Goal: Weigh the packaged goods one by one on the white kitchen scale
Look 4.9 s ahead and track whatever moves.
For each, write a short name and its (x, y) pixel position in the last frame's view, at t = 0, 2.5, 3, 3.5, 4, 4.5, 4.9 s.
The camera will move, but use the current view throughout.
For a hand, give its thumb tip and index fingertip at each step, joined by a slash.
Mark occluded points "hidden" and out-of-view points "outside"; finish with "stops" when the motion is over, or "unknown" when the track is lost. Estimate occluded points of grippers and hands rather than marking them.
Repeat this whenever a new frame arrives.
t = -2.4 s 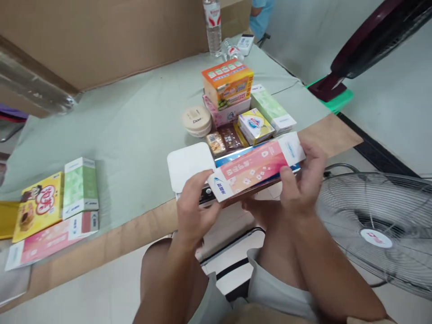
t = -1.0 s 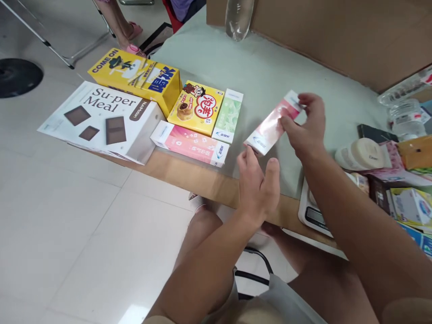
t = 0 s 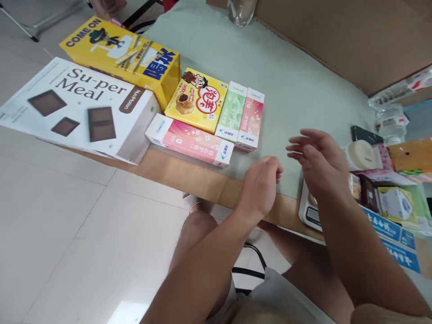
blue toothpaste box: (400, 256) (400, 256) (339, 177) (365, 160) (275, 125) (272, 122) (268, 118)
left hand: (273, 159)/(278, 176) (330, 171)/(308, 156) (335, 171)/(320, 160) (333, 182)/(312, 160) (292, 168)/(281, 147) (284, 161)/(280, 149) (306, 201)/(320, 209)
right hand: (297, 147)/(298, 134) (407, 216)/(416, 208) (377, 204)/(384, 197) (346, 187)/(378, 163) (277, 133)/(283, 118) (294, 175)/(292, 164) outside

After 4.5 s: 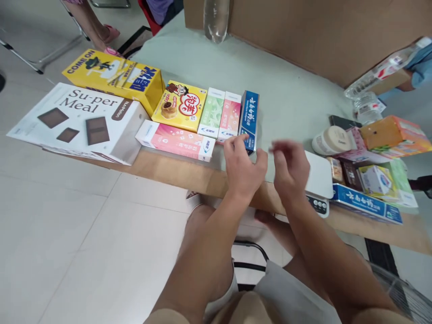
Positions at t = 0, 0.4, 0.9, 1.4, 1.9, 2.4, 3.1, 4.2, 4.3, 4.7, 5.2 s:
blue toothpaste box: (366, 203) (366, 203) (366, 203) (366, 203) (366, 203) (367, 202) (329, 174) (319, 128) (289, 127) (267, 125) (263, 124)
left hand: (257, 151)/(251, 141) (274, 181)/(284, 186) (276, 215)/(280, 218) (287, 224)/(295, 229) (345, 220)/(352, 212) (344, 203)/(361, 189) (321, 178)/(310, 140) (264, 136)/(266, 135) (261, 138)/(264, 137) (267, 143)/(263, 137) (281, 144)/(279, 139)
right hand: (268, 163)/(266, 154) outside outside (221, 294)/(216, 280) (317, 261)/(311, 257) (390, 223)/(404, 212) (346, 206)/(366, 189) (307, 147)/(322, 128) (287, 134)/(299, 119) (261, 121)/(268, 116) (307, 158)/(309, 152)

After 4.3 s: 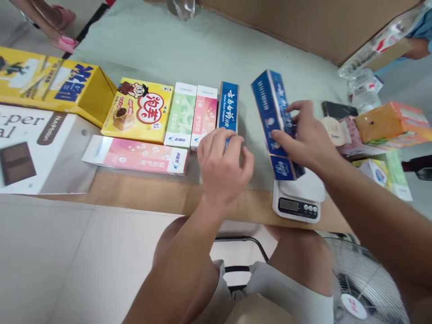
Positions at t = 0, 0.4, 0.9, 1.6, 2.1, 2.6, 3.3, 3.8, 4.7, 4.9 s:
blue toothpaste box: (277, 124) (253, 121) (249, 122) stops
green and white toothpaste box: (397, 175) (397, 175) (397, 175) (397, 175) (397, 175) outside (336, 162) (321, 166) (298, 137) (272, 123)
left hand: (241, 146)/(245, 144) (250, 149)/(246, 141) (266, 152)/(264, 144) (378, 187)/(363, 182) (418, 198)/(402, 178) outside (337, 193)/(326, 185) (299, 168)/(295, 165) (252, 164)/(267, 150) (253, 151)/(253, 134)
right hand: (275, 134)/(288, 113) (245, 118)/(253, 110) (297, 166)/(299, 158) outside (397, 191)/(401, 180) outside (327, 192)/(333, 181) (331, 195)/(333, 178) (280, 171)/(287, 147) (265, 154)/(266, 132)

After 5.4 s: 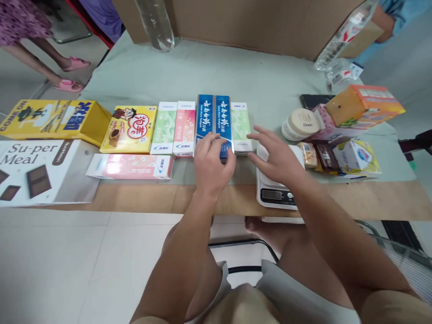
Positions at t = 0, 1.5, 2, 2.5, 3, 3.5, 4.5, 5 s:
yellow soap box: hidden (285, 164) (288, 163) (201, 184) (195, 170) (195, 164) stops
white and blue soap box: hidden (348, 160) (348, 160) (348, 160) (348, 160) (348, 160) (355, 154) (346, 151)
left hand: (229, 150)/(230, 143) (281, 167)/(278, 156) (287, 169)/(275, 156) (168, 182)/(168, 191) (184, 197)/(187, 189) (239, 173)/(235, 185) (347, 155)/(346, 153) (344, 155)/(344, 140)
right hand: (251, 156)/(246, 141) (294, 179)/(291, 167) (288, 183)/(301, 158) (211, 196)/(209, 180) (205, 187)/(205, 187) (243, 179)/(236, 171) (359, 170)/(354, 164) (357, 170)/(349, 152)

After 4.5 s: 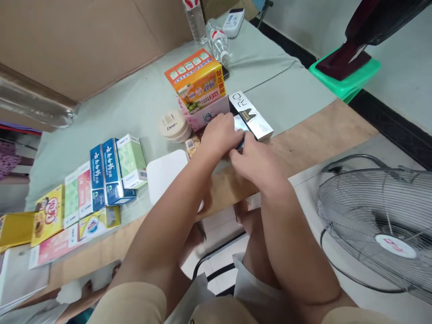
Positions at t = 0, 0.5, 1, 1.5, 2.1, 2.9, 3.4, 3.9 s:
white and blue soap box: (240, 129) (184, 154) (172, 181) (139, 188) (84, 239) (79, 235) stops
silver and black PRO box: (250, 115) (250, 115) (250, 115) (250, 115) (250, 115) (250, 115) (247, 114) (265, 89)
left hand: (237, 132)/(235, 130) (168, 169)/(161, 153) (152, 196)/(152, 188) (118, 215)/(119, 196) (55, 256)/(63, 252) (90, 255)/(85, 255) (248, 144)/(248, 143) (276, 125)/(275, 110)
right hand: (234, 151)/(236, 144) (195, 171)/(191, 153) (181, 192)/(181, 171) (155, 198)/(143, 179) (102, 242)/(86, 235) (99, 219)/(103, 210) (251, 132)/(259, 114) (265, 124)/(268, 109)

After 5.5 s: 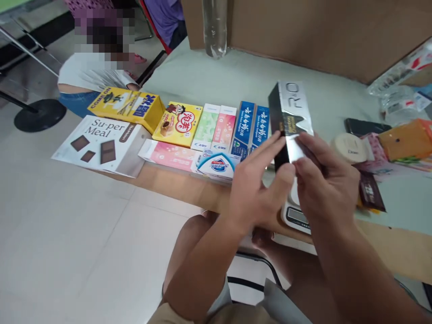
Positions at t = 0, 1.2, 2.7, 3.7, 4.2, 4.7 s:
silver and black PRO box: (290, 121) (204, 121) (207, 118) stops
dark brown snack packet: (371, 192) (371, 192) (385, 180) (309, 181) (278, 186) (301, 187)
left hand: (291, 164)/(295, 143) (187, 138)/(193, 127) (346, 187)/(352, 185) (299, 189)/(303, 185) (275, 198)/(275, 190) (340, 210)/(345, 205)
right hand: (281, 151)/(284, 130) (220, 142)/(213, 132) (369, 198)/(380, 185) (311, 201)/(301, 192) (318, 199)/(310, 191) (384, 194)/(391, 185)

